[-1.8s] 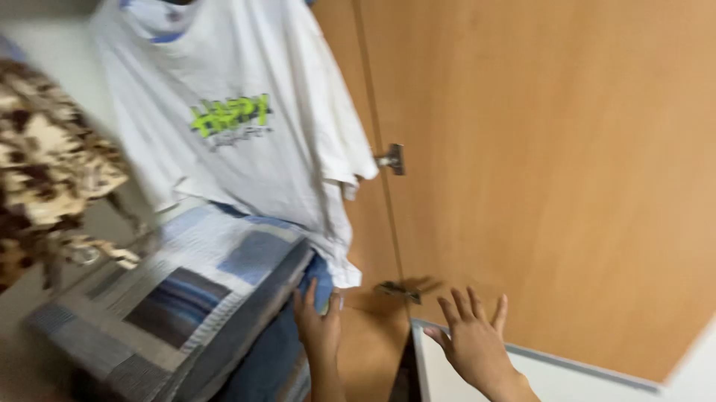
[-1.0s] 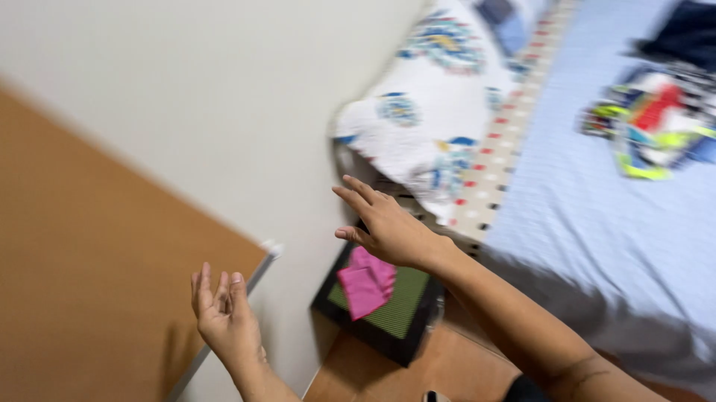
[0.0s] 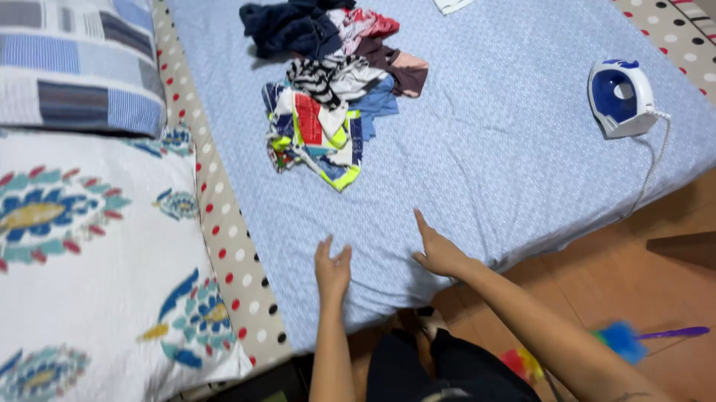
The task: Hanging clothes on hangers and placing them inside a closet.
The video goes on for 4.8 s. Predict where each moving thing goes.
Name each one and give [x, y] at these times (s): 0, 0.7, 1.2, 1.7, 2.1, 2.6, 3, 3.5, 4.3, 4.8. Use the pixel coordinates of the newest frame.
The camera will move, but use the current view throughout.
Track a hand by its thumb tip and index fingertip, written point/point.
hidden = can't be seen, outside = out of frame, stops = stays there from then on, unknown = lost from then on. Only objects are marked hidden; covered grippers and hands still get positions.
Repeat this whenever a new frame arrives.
multicolored patchwork shorts: [315, 134] [315, 141] [369, 177] [384, 193] [382, 191] [400, 163] [378, 124] [365, 163] [398, 174] [383, 167]
left hand: [346, 245]/[329, 234] [331, 178]/[320, 186] [422, 252]/[420, 255] [355, 194]/[351, 197] [392, 227]/[393, 210] [373, 192]/[379, 173] [392, 183]/[386, 184] [339, 206]/[336, 180] [408, 201]/[383, 202] [330, 175]/[315, 184]
right hand: [413, 257]/[420, 208] [421, 223]/[416, 180] [410, 182]/[422, 175] [447, 206]/[450, 209] [386, 183]/[396, 164] [413, 102]/[407, 93] [393, 67]/[381, 40] [398, 118]/[394, 93] [439, 98]/[446, 84] [425, 117]/[404, 116]

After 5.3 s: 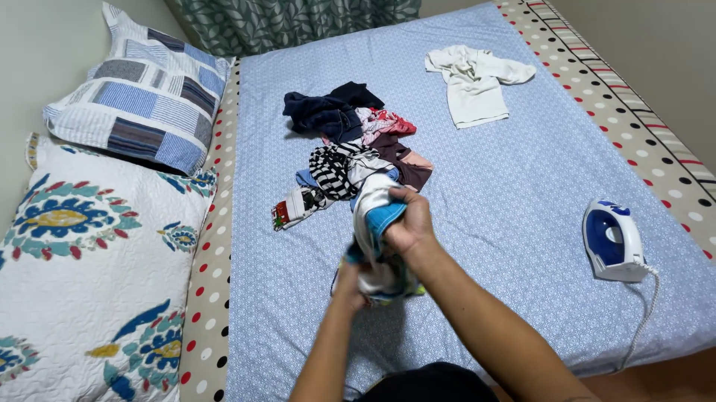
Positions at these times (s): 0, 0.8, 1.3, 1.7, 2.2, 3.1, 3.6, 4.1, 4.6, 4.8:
multicolored patchwork shorts: [378, 246] [322, 235] [335, 223] [308, 195] [300, 207] outside outside outside hidden hidden
left hand: [360, 257]/[358, 251] [240, 215]/[255, 211] [255, 219]/[270, 205] [219, 181]/[224, 167] [190, 180]/[161, 211] outside unknown
right hand: [390, 188]/[375, 180] [408, 174]/[403, 170] [402, 145]/[398, 146] [394, 134]/[395, 120] [380, 150]/[404, 131] [172, 337]/[139, 320] outside outside unknown

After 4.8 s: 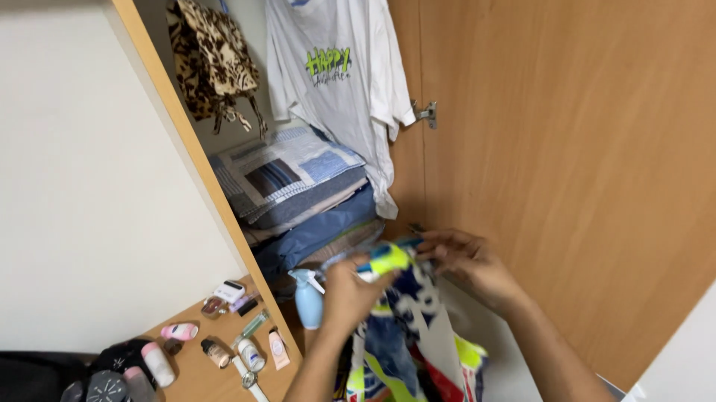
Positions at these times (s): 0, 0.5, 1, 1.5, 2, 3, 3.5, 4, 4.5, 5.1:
multicolored patchwork shorts: [408, 329] [432, 260] [471, 257] [376, 198] [348, 178] [356, 180] [364, 174] [354, 190] [397, 217] [576, 361]
blue plastic hanger: hidden hidden hidden hidden [331, 21] [336, 60] [327, 41] [341, 52] [414, 119] [705, 311]
left hand: [396, 272]/[384, 262] [437, 241]/[437, 228] [458, 274]/[469, 270] [357, 181]/[355, 173] [350, 135]/[332, 91] [355, 144]/[330, 108] [360, 137]/[335, 100] [351, 146]/[346, 128] [399, 167]/[395, 149] [615, 354]/[639, 343]
right hand: [434, 253]/[422, 239] [420, 284]/[416, 278] [423, 279]/[420, 273] [417, 180]/[415, 174] [352, 74]/[362, 50] [346, 50]/[348, 32] [345, 48]/[347, 43] [380, 80]/[382, 69] [457, 166]/[460, 154] outside/[658, 400]

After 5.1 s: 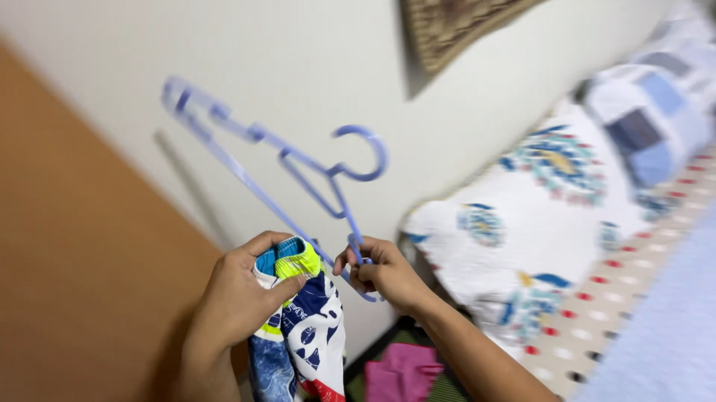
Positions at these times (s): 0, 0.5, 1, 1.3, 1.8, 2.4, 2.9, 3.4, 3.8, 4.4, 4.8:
multicolored patchwork shorts: [300, 324] [584, 255] [689, 254] [670, 237] [671, 232] [621, 201] [625, 224] [633, 254] [623, 302] [632, 290] [647, 263]
blue plastic hanger: [293, 184] [664, 123] outside outside outside outside outside stops
left hand: [305, 280]/[302, 251] [604, 206]/[601, 189] [712, 180]/outside [680, 178]/[712, 189] [668, 179]/[708, 161] [615, 171]/[636, 141] [617, 194]/[614, 184] [532, 184]/[543, 163] [574, 201]/[563, 195] [639, 248]/[649, 225] [621, 252]/[622, 202]
right hand: [361, 279]/[351, 268] [603, 234]/[598, 208] outside outside outside outside [657, 358]/outside outside [713, 249]/[707, 254] [634, 248]/[658, 238] [712, 263]/[704, 239]

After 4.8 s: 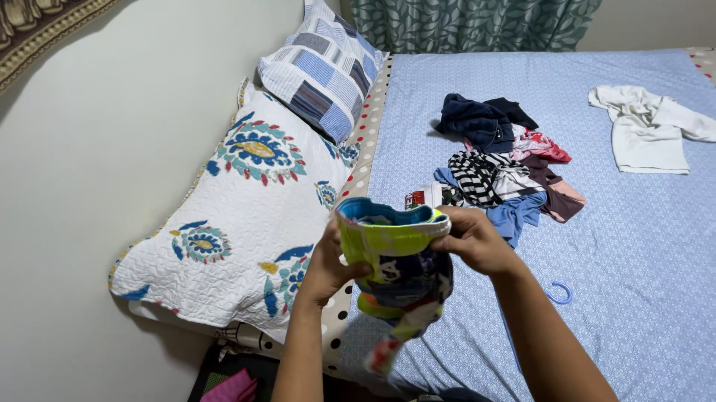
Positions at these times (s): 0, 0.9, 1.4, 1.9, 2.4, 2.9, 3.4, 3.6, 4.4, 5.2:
multicolored patchwork shorts: [397, 268] [396, 271] [411, 303] [373, 292] [426, 282] [436, 287] [423, 294] [412, 304] [418, 297] [423, 297]
blue plastic hanger: [537, 297] [537, 297] [537, 297] [537, 297] [554, 276] [557, 258] [552, 213] [545, 206] [524, 226] [509, 249]
left hand: [376, 269]/[356, 213] [364, 245]/[362, 223] [388, 300]/[391, 294] [346, 285]/[345, 274] [456, 292]/[449, 280] [493, 294]/[477, 280] [492, 298]/[482, 295] [490, 312]/[483, 309] [476, 299]/[486, 301] [482, 308]/[484, 313]
right hand: [434, 246]/[421, 225] [438, 246]/[437, 229] [400, 331]/[391, 312] [470, 304]/[466, 296] [530, 340]/[548, 338] [521, 328]/[534, 327] [521, 305]/[518, 287] [525, 301]/[518, 285] [505, 309]/[497, 285] [496, 314]/[499, 293]

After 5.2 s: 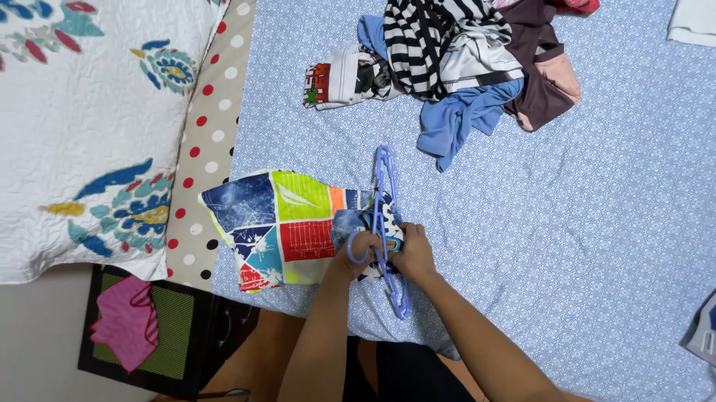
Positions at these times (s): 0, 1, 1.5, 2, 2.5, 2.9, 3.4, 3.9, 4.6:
multicolored patchwork shorts: [300, 232] [322, 218] [352, 222] [340, 236] [313, 335] [227, 390] outside outside outside
blue plastic hanger: [384, 232] [365, 232] [312, 237] [341, 258] [265, 293] outside hidden hidden outside
left hand: [377, 241]/[378, 248] [365, 224]/[370, 217] [300, 220]/[308, 221] [328, 229]/[345, 224] [208, 255]/[128, 220] [113, 324]/[91, 274] outside outside outside
right hand: [388, 255]/[402, 226] [423, 229]/[416, 229] [445, 227]/[448, 214] [371, 281]/[368, 255] [373, 332]/[355, 280] outside/[176, 390] outside unknown

